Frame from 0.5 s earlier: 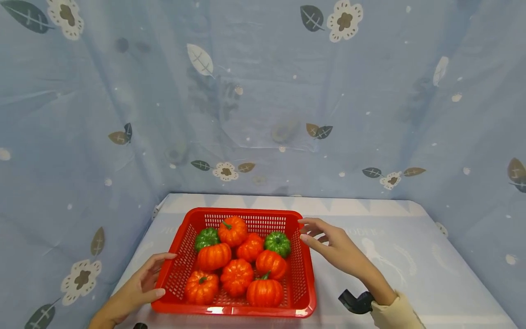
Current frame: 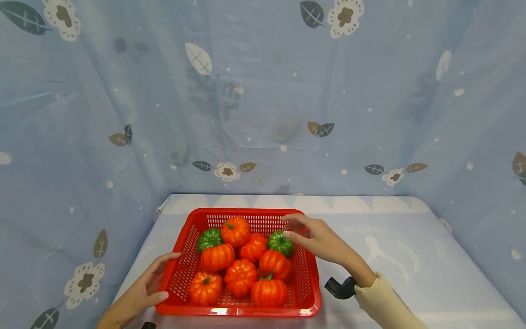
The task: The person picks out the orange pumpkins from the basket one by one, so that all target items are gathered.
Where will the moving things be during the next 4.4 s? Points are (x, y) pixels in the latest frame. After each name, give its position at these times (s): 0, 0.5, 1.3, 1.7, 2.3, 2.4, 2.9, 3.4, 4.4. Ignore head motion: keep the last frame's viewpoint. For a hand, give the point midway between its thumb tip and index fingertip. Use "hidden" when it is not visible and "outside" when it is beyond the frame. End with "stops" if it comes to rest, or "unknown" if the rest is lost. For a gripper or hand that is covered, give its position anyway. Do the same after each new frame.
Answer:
orange pumpkin: (236, 231) (236, 231) (235, 231) (233, 234) (237, 233) (241, 231) (263, 221) (293, 216) (332, 218)
right hand: (279, 229) (252, 225) (227, 229) (226, 234) (229, 232) (232, 230) (255, 220) (287, 215) (327, 217)

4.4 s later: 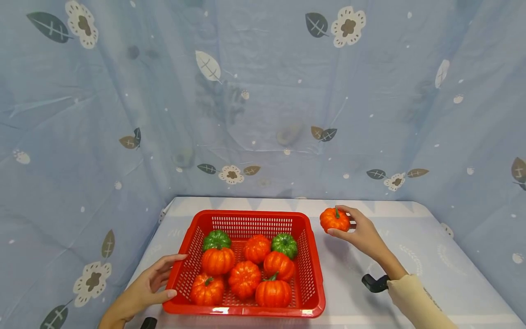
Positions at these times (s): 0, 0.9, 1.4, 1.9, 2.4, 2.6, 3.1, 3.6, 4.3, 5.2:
orange pumpkin: (335, 220) (340, 228) stops
right hand: (330, 220) (335, 225) (337, 228) (341, 220) (332, 209) (317, 209) (281, 214) (248, 227) (216, 247) (209, 259)

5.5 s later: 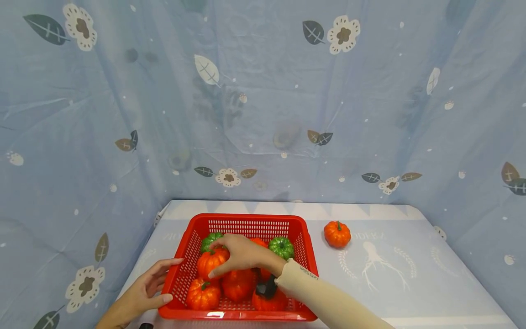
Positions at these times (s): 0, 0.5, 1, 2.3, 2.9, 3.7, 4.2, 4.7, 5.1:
orange pumpkin: (213, 263) (220, 247) (246, 234) (317, 222) (345, 222) (368, 228) (370, 232) stops
right hand: (206, 263) (212, 248) (238, 234) (314, 221) (342, 220) (365, 225) (365, 230) (367, 224) (360, 210)

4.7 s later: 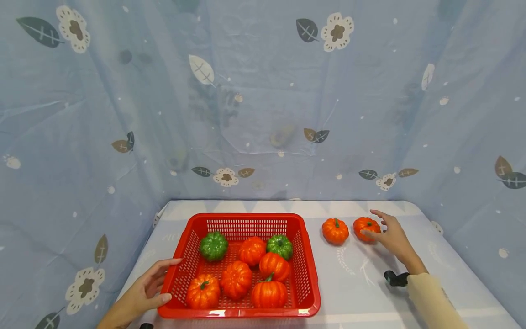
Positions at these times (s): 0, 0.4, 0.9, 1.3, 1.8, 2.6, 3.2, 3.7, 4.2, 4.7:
orange pumpkin: (203, 292) (203, 292) (203, 292) (203, 292) (203, 292) (203, 292) (202, 292) (202, 293) (202, 285) (213, 260)
right hand: (364, 221) (357, 206) (310, 211) (281, 219) (242, 239) (203, 277) (197, 293) (197, 296) (196, 289) (206, 261)

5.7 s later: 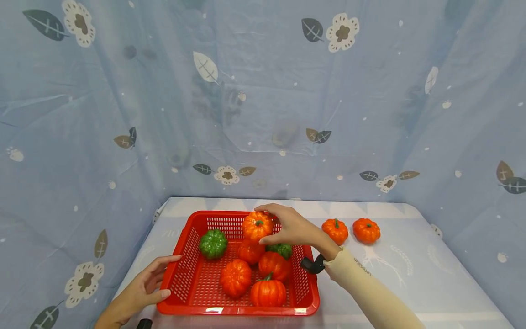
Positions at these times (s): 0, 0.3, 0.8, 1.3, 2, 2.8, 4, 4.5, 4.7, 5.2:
orange pumpkin: (258, 226) (270, 223) (292, 219) (315, 220) (361, 224) (398, 232) stops
right hand: (254, 226) (267, 223) (291, 219) (315, 219) (361, 223) (400, 230) (406, 226) (388, 205) (370, 203) (320, 209)

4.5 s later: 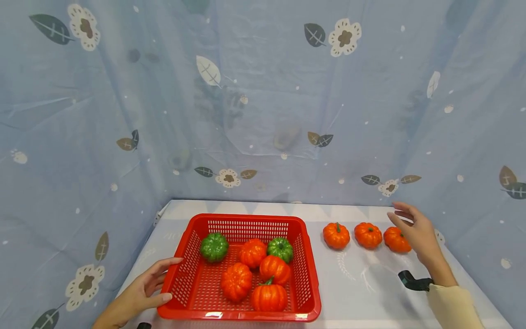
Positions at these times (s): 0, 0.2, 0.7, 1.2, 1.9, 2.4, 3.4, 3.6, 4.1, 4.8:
orange pumpkin: (275, 270) (275, 270) (275, 270) (275, 270) (275, 270) (273, 271) (273, 249) (276, 243) (290, 234) (315, 237)
right hand: (390, 209) (372, 207) (322, 212) (282, 231) (262, 274) (266, 281) (265, 252) (267, 245) (281, 234) (309, 235)

